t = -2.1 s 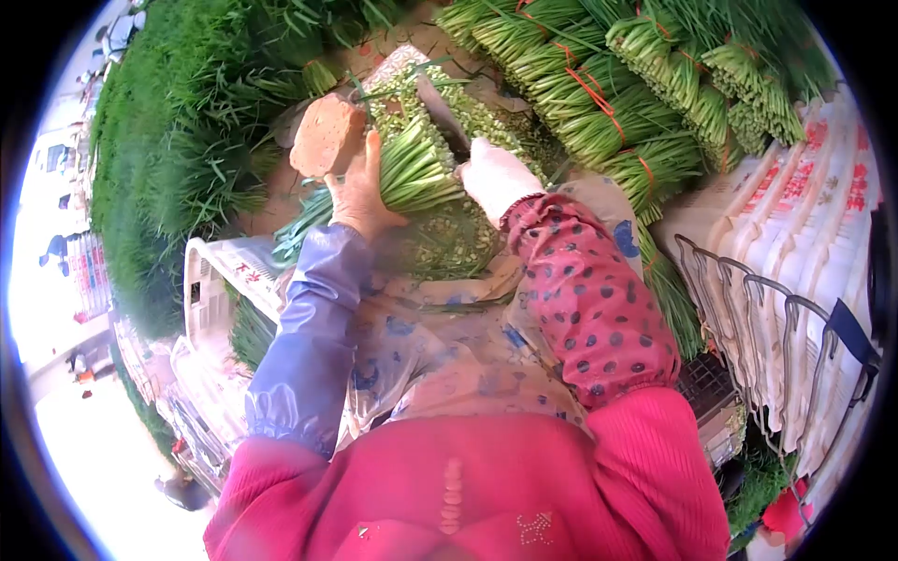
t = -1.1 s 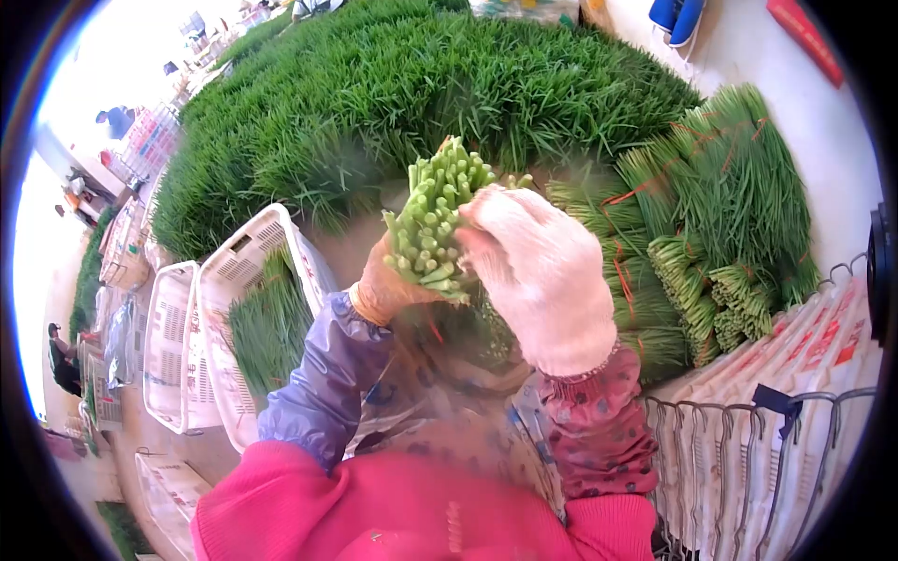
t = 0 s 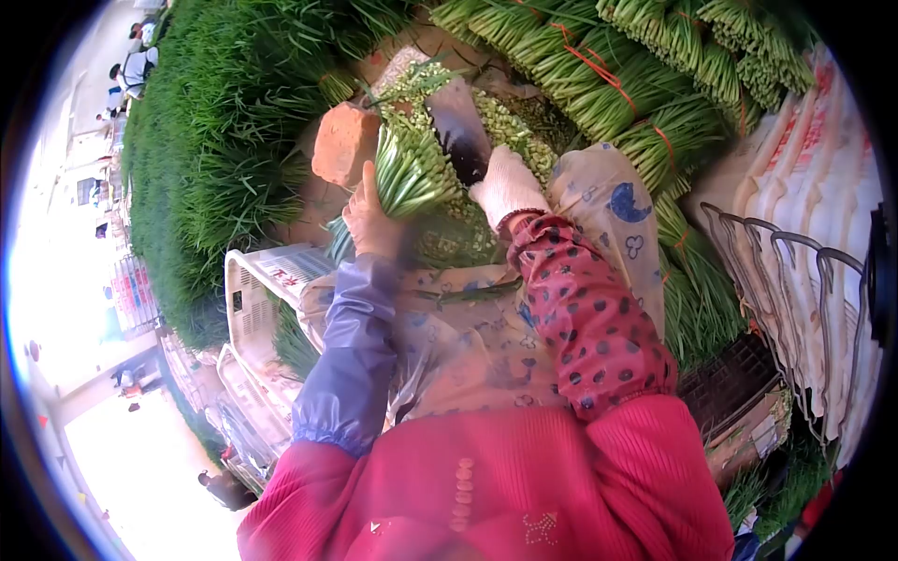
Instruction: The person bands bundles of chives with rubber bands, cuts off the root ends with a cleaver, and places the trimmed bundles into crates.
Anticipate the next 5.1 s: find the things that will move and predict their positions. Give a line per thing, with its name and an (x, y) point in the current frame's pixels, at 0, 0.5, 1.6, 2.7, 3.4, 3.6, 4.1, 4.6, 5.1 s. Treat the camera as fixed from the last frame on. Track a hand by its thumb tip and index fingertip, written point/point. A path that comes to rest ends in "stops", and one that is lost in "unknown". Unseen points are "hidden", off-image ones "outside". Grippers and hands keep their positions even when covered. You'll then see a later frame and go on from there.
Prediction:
banded chive bundle with trimmed ends: (393, 185) (392, 185) (355, 203) (316, 278) (237, 309) (250, 335) (300, 284) (225, 392) (281, 420)
left hand: (413, 207)/(364, 161) (390, 205)/(373, 157) (366, 213)/(312, 182) (344, 269)/(284, 240) (189, 363)/(184, 301) (206, 370)/(197, 303) (256, 345)/(229, 253) (210, 403)/(190, 383) (266, 414)/(250, 405)
right hand: (485, 179)/(503, 161) (490, 196)/(507, 184) (496, 193)/(510, 176) (319, 134)/(327, 124) (324, 270)/(255, 219) (428, 353)/(396, 305) (383, 316)/(339, 220) (280, 403)/(240, 347) (335, 355)/(320, 340)

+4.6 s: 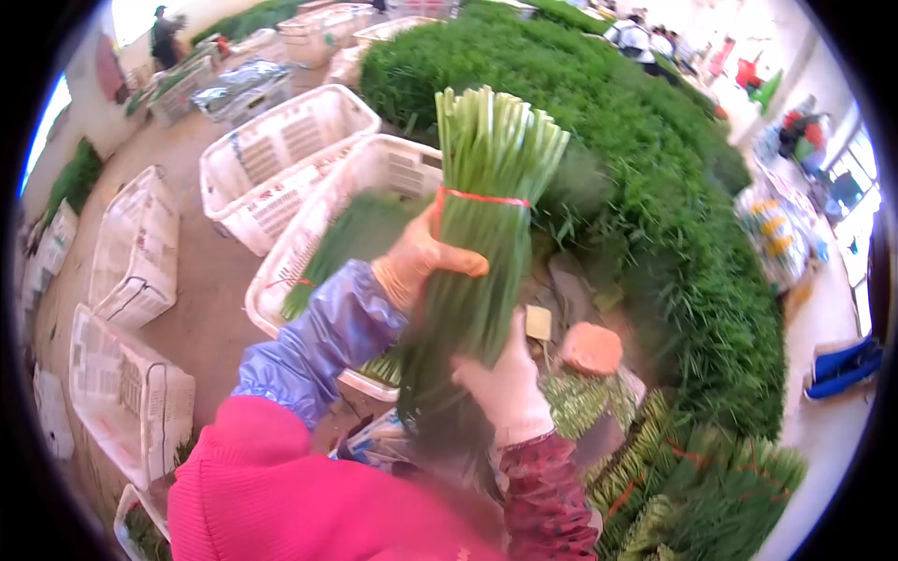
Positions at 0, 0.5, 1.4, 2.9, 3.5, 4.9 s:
banded chive bundle with trimmed ends: (470, 273) (325, 237) (394, 229) (365, 256) (374, 258) hidden
left hand: (480, 266)/(492, 214) (339, 222)/(339, 182) (392, 257)/(399, 196) (385, 222)/(384, 201) (381, 239)/(374, 217) (555, 371)/(581, 362)
right hand: (462, 366)/(517, 309) (470, 388)/(474, 361) (443, 208)/(446, 204) (514, 344)/(512, 342) (591, 376)/(591, 373) (680, 526)/(685, 532)

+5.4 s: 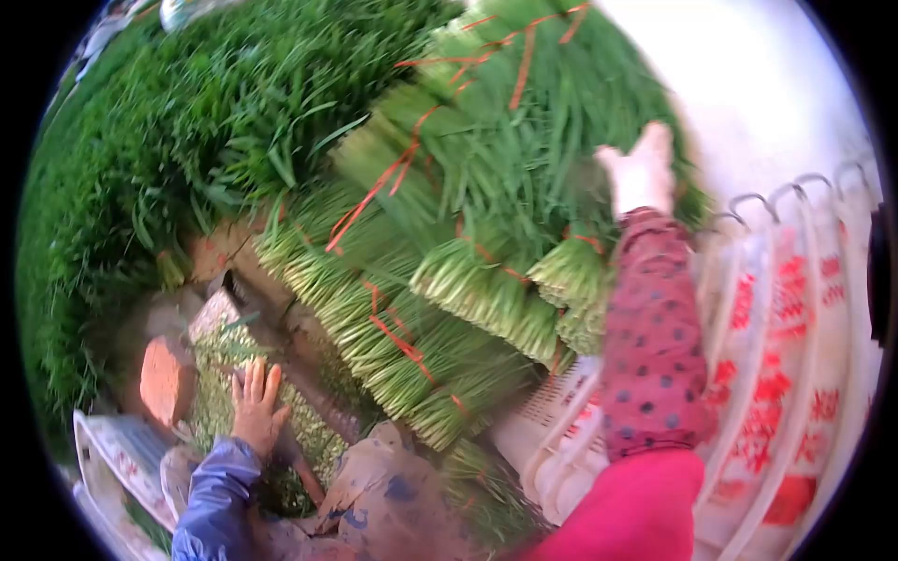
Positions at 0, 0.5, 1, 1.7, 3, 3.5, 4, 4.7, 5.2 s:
chive bundle with red band: hidden hidden (575, 132) (504, 157) (434, 218) stops
leafy chive bundle with red band: hidden hidden hidden (580, 140) (580, 140) (545, 165) (338, 218) (77, 400) (158, 472)
left hand: (285, 412)/(272, 367) (290, 415)/(270, 375) (284, 408)/(270, 367) (288, 409)/(271, 367) (392, 348)/(412, 292) (303, 482)/(298, 446) (290, 496)/(245, 431) unknown
right hand: (605, 151)/(658, 126) (607, 131)/(648, 105) (597, 125)/(626, 108) (456, 276)/(473, 270) (640, 185)/(664, 140) (651, 181)/(657, 146) (408, 157)/(431, 94) (110, 503)/(101, 477) outside

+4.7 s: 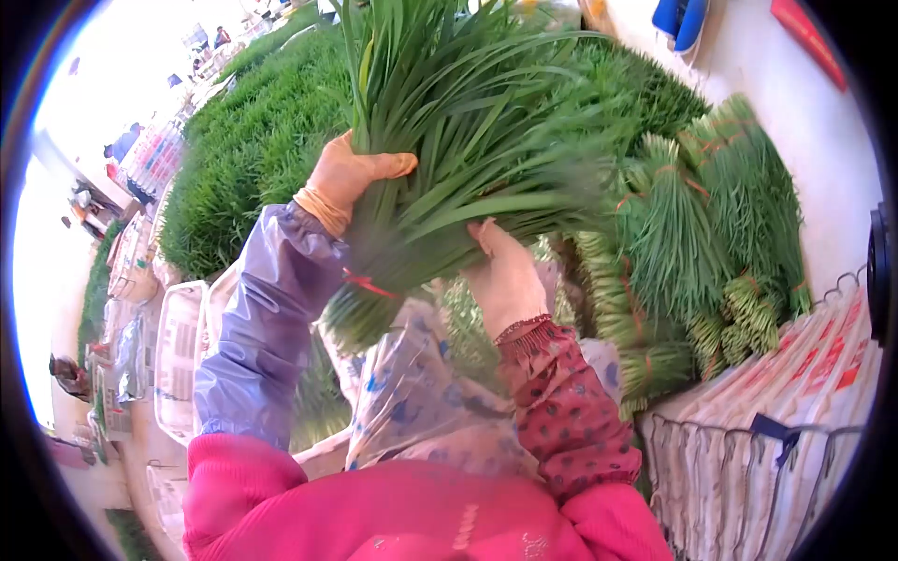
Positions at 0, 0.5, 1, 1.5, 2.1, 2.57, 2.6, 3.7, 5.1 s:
leafy chive bundle with red band: (442, 175) (407, 288) (421, 305) (439, 299) (450, 300) (455, 309) (455, 309) (428, 314) (411, 314)
left hand: (410, 160)/(405, 138) (394, 310)/(392, 281) (401, 313)/(399, 286) (423, 315)/(411, 286) (431, 317)/(418, 278) (436, 327)/(423, 276) (436, 330)/(424, 277) (407, 322)/(411, 309) (385, 319)/(375, 279)
right hand: (487, 218)/(477, 208) (378, 454)/(376, 436) (412, 390)/(423, 359) (415, 373)/(403, 350) (421, 305)/(429, 290) (431, 307)/(429, 309) (433, 308)/(430, 310) (396, 403)/(387, 382) (399, 378)/(401, 345)

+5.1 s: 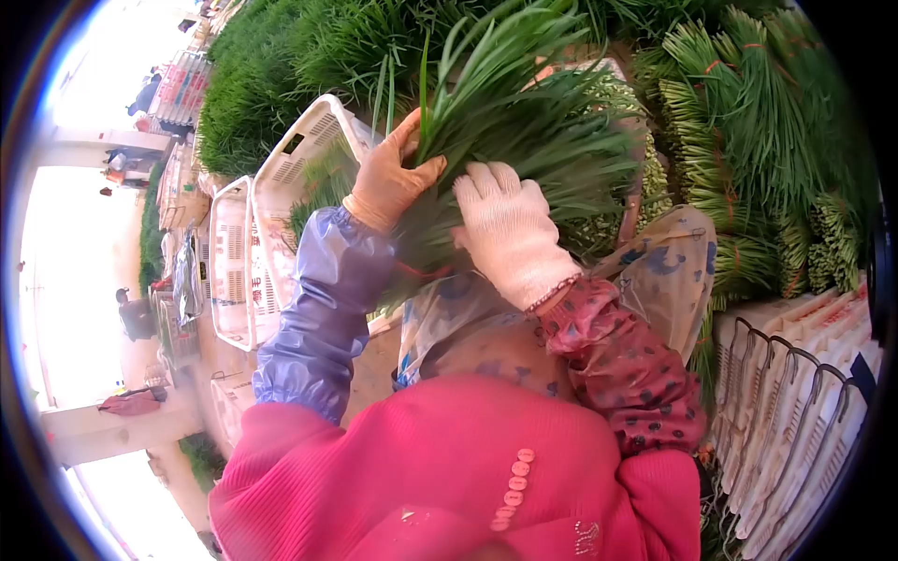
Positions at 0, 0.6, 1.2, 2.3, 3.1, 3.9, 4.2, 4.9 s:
leafy chive bundle with red band: (477, 161) (488, 162) (486, 167) (487, 172) (465, 214) (494, 211) (522, 238) (490, 212)
left hand: (442, 157)/(428, 112) (438, 149)/(434, 142) (438, 149)/(440, 125) (453, 153)/(431, 105) (431, 290)/(385, 196) (414, 329)/(398, 230) (406, 339)/(426, 305) (433, 180)/(432, 165)
right hand: (461, 230)/(463, 186) (472, 196)/(474, 176) (472, 162)/(464, 163) (473, 136)/(465, 130) (459, 185)/(427, 188) (520, 278)/(531, 275) (582, 227)/(580, 201) (563, 222)/(558, 204)

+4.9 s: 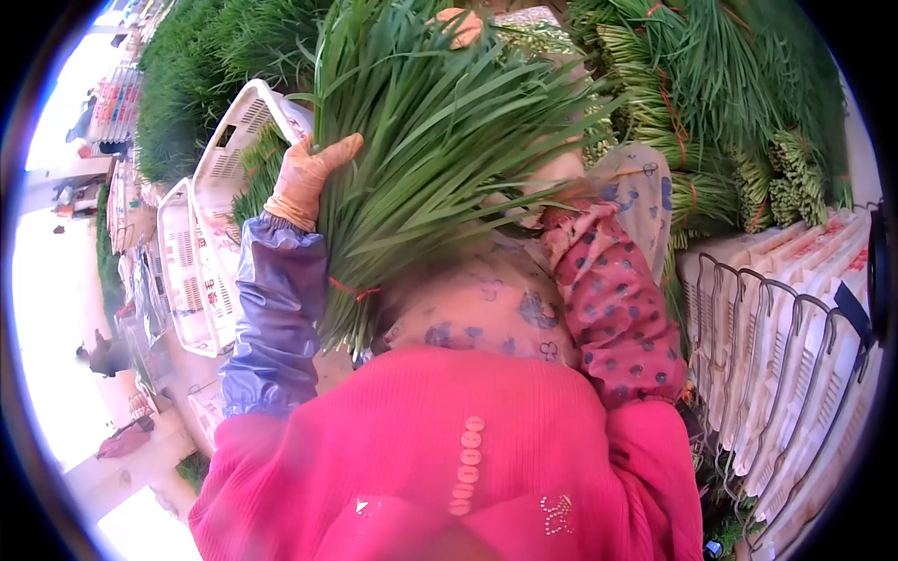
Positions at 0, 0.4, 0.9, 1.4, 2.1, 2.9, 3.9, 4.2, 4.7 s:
leafy chive bundle with red band: (421, 168) (373, 155) (386, 159) (379, 146) (402, 173) (408, 166) (403, 190) (419, 198) (436, 195)
left hand: (356, 143)/(355, 129) (331, 137)/(329, 126) (332, 137)/(327, 131) (343, 140)/(343, 123) (340, 137)/(339, 126) (335, 138)/(336, 126) (332, 212)/(301, 135) (375, 325)/(339, 203) (384, 326)/(363, 216)
right hand: (501, 169)/(495, 152) (607, 92)/(619, 79) (396, 241)/(410, 198) (376, 188)/(375, 134) (628, 136)/(634, 120) (423, 240)/(437, 178) (420, 238)/(407, 158) (492, 211)/(496, 145) (422, 252)/(364, 211)

